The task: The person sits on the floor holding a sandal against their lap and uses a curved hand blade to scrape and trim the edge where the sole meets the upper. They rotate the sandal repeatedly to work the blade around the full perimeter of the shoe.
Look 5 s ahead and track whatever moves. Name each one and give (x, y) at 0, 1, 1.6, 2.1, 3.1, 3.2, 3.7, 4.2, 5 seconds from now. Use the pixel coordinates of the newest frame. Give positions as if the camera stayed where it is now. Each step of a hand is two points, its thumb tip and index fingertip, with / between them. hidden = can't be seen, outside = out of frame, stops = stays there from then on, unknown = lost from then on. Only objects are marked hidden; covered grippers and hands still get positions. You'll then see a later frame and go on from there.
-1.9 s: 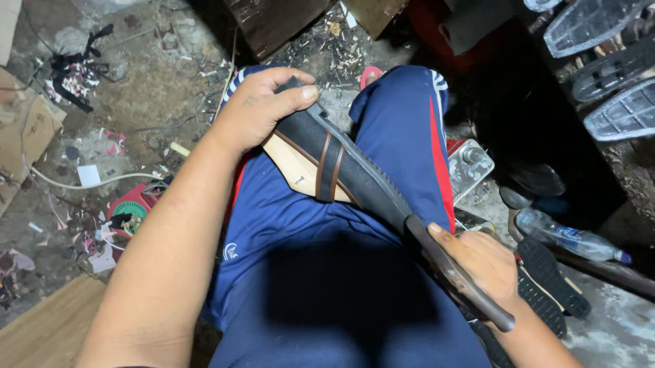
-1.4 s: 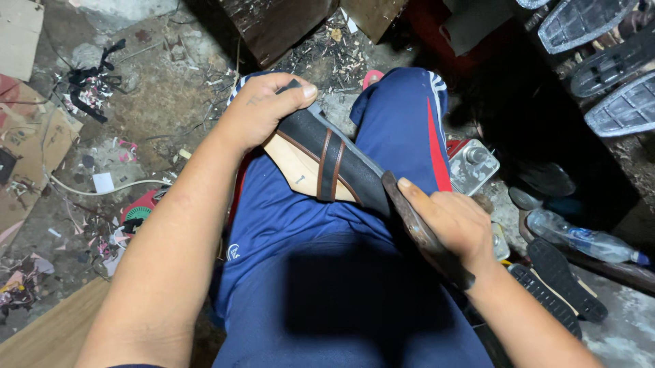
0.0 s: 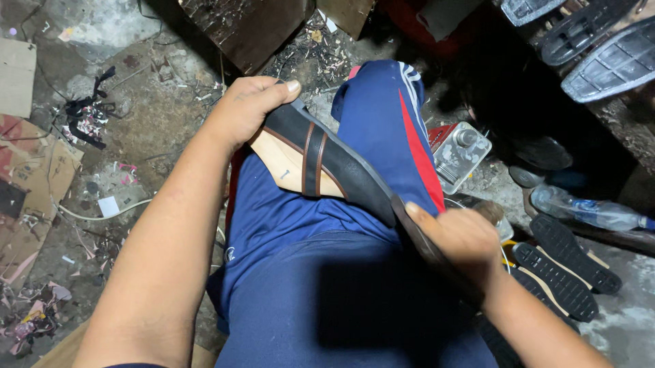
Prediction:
black shoe with brown strap on a wooden last: (319, 158) (320, 157) (325, 168) (311, 155) (302, 144) (300, 143) stops
curved metal cobbler's hammer tool: (432, 254) (425, 243) (429, 223) (432, 250) (421, 238) (411, 224) (404, 217) (394, 206) (415, 234)
left hand: (298, 83)/(294, 105) (307, 80)/(304, 104) (292, 97)/(283, 75) (362, 147)/(353, 148) (350, 142)/(346, 142) (350, 142)/(346, 142) (347, 143)/(342, 141) stops
right hand: (421, 228)/(408, 206) (421, 226)/(410, 200) (394, 215)/(399, 203) (398, 232)/(415, 239) (398, 225)/(415, 227) (392, 211)/(408, 213) (381, 203)/(396, 210) (373, 199)/(384, 203) (393, 224)/(404, 224)

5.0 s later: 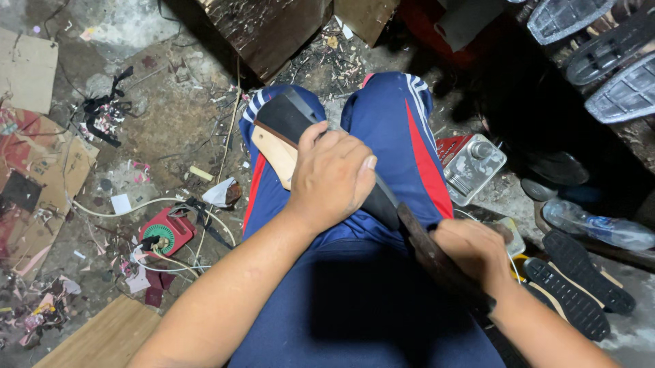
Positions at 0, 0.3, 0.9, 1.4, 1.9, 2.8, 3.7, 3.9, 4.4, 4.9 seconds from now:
curved metal cobbler's hammer tool: (441, 260) (418, 204) (396, 183) (405, 211) (442, 220) (415, 234) (415, 227) (438, 258) (422, 213) (392, 175)
left hand: (372, 164)/(367, 163) (367, 162)/(367, 160) (359, 152)/(359, 140) (349, 164)/(353, 146) (339, 158)/(342, 140) (358, 151)/(360, 135) (360, 152)/(363, 134) (358, 148)/(360, 134) (346, 154)/(352, 137) (305, 132)/(298, 110)
right hand: (418, 247)/(430, 249) (393, 203)/(400, 197) (368, 174)/(386, 172) (377, 201)/(392, 194) (402, 210)/(421, 213) (394, 220)/(411, 228) (393, 213)/(407, 219) (408, 236)/(423, 242) (390, 212)/(403, 202) (364, 174)/(382, 168)

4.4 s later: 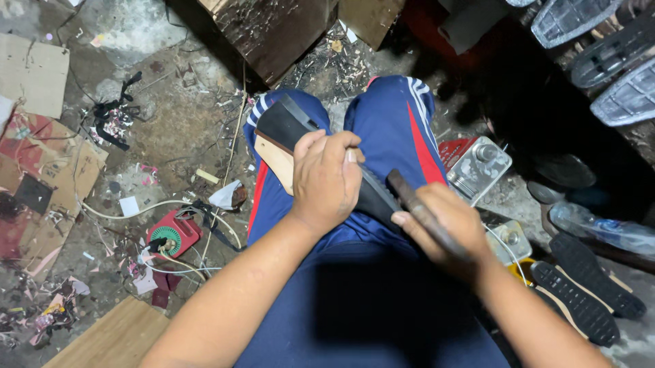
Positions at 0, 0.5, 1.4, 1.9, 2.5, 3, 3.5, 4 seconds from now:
black shoe with brown strap on a wooden last: (327, 166) (325, 171) (341, 190) (343, 190) (337, 194) (323, 185) (321, 183) (321, 188)
curved metal cobbler's hammer tool: (427, 218) (397, 180) (473, 258) (450, 239) (452, 245) (427, 241) (433, 249) (429, 235)
left hand: (352, 159)/(357, 142) (311, 138)/(304, 116) (318, 129)/(279, 121) (310, 128)/(275, 126) (302, 133)/(283, 132) (294, 122)/(279, 133) (291, 121)/(277, 127) (284, 130)/(276, 131)
right hand: (395, 216)/(408, 207) (369, 179)/(387, 173) (440, 257)/(449, 249) (424, 237)/(430, 227) (427, 252)/(438, 238) (393, 232)/(414, 233) (398, 237)/(429, 237) (399, 238)/(414, 224)

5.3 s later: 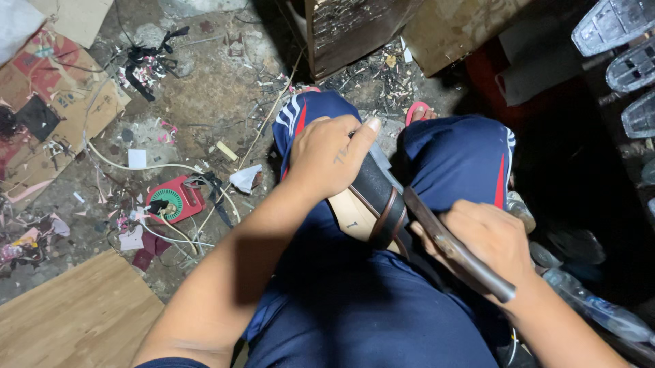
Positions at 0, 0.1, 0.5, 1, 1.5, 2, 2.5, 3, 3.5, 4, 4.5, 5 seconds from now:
black shoe with brown strap on a wooden last: (379, 204) (379, 203) (374, 200) (370, 196) (371, 193) (382, 199) (437, 247) (470, 264) (481, 276) (484, 271) (474, 271) (476, 271)
curved metal cobbler's hammer tool: (453, 247) (460, 249) (430, 217) (428, 194) (433, 190) (436, 148) (532, 234) (615, 322) (557, 334) (595, 293) (599, 253) (570, 193)
left hand: (373, 127)/(356, 146) (370, 123)/(354, 145) (365, 117)/(352, 143) (360, 110)/(351, 137) (353, 104)/(351, 132) (353, 113)/(367, 133) (437, 263)/(438, 171) (469, 276)/(480, 187) (499, 302)/(509, 206) (501, 316)/(508, 212) (482, 281)/(478, 189) (479, 261)/(478, 187)
right hand: (418, 228)/(445, 237) (419, 230)/(444, 238) (396, 201)/(423, 209) (389, 185)/(414, 190) (393, 180)/(414, 183) (401, 150)/(403, 136) (470, 233)/(484, 198) (544, 292)/(572, 292) (505, 283)/(543, 297) (516, 276)/(546, 243) (534, 238)/(548, 216) (515, 186)/(527, 170)

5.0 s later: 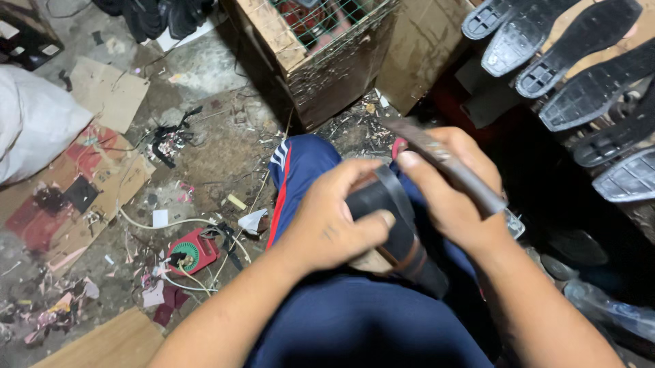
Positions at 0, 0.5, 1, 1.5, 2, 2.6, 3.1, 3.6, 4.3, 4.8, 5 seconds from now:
black shoe with brown strap on a wooden last: (391, 231) (356, 221) (358, 222) (365, 220) (366, 224) (370, 227) (390, 231) (348, 192) (327, 200) (318, 205) (322, 214)
curved metal cobbler's hammer tool: (445, 164) (427, 250) (424, 255) (428, 253) (422, 244) (426, 218) (452, 166) (473, 210) (430, 268) (435, 278) (446, 283)
left hand: (387, 220)/(384, 171) (324, 163)/(341, 167) (335, 160)/(339, 183) (344, 158)/(344, 181) (350, 162)/(351, 182) (352, 173)/(359, 175) (387, 186)/(381, 164) (366, 228)/(352, 149) (367, 236)/(363, 178) (366, 251)/(356, 194) (371, 255)/(348, 205)
right hand: (406, 165)/(416, 154) (396, 243)/(409, 236) (398, 246)/(403, 228) (403, 241)/(404, 224) (400, 240)/(403, 217) (389, 220)/(404, 199) (411, 163)/(421, 147) (428, 220)/(431, 195) (390, 250)/(406, 233) (393, 267)/(404, 257) (402, 270)/(409, 259)

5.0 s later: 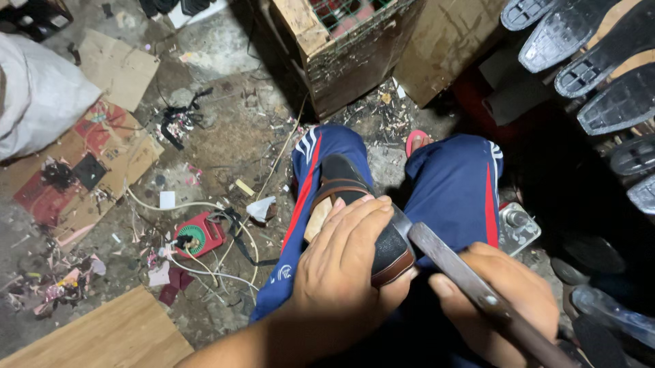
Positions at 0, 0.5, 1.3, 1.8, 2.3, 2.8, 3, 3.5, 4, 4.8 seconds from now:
black shoe with brown strap on a wooden last: (355, 217) (353, 221) (370, 228) (402, 241) (418, 255) (419, 252) (421, 254) (411, 247) (399, 231) (404, 230)
curved metal cobbler's hammer tool: (485, 298) (482, 321) (500, 296) (540, 301) (536, 352) (535, 355) (521, 324) (514, 299) (521, 327) (524, 329)
left hand: (405, 263)/(386, 210) (406, 279)/(398, 235) (420, 288)/(403, 240) (444, 318)/(461, 249) (443, 330)/(472, 266) (442, 327)/(471, 265) (442, 329)/(468, 264) (452, 314)/(465, 258) (453, 316)/(458, 245) (456, 314)/(462, 241)
right hand: (435, 280)/(445, 269) (434, 306)/(442, 294) (440, 278)/(456, 266) (489, 292)/(498, 280) (491, 326)/(504, 331) (492, 324)/(506, 329) (485, 309)/(490, 300) (482, 288)/(492, 285) (478, 302)/(502, 311) (486, 295)/(515, 310)

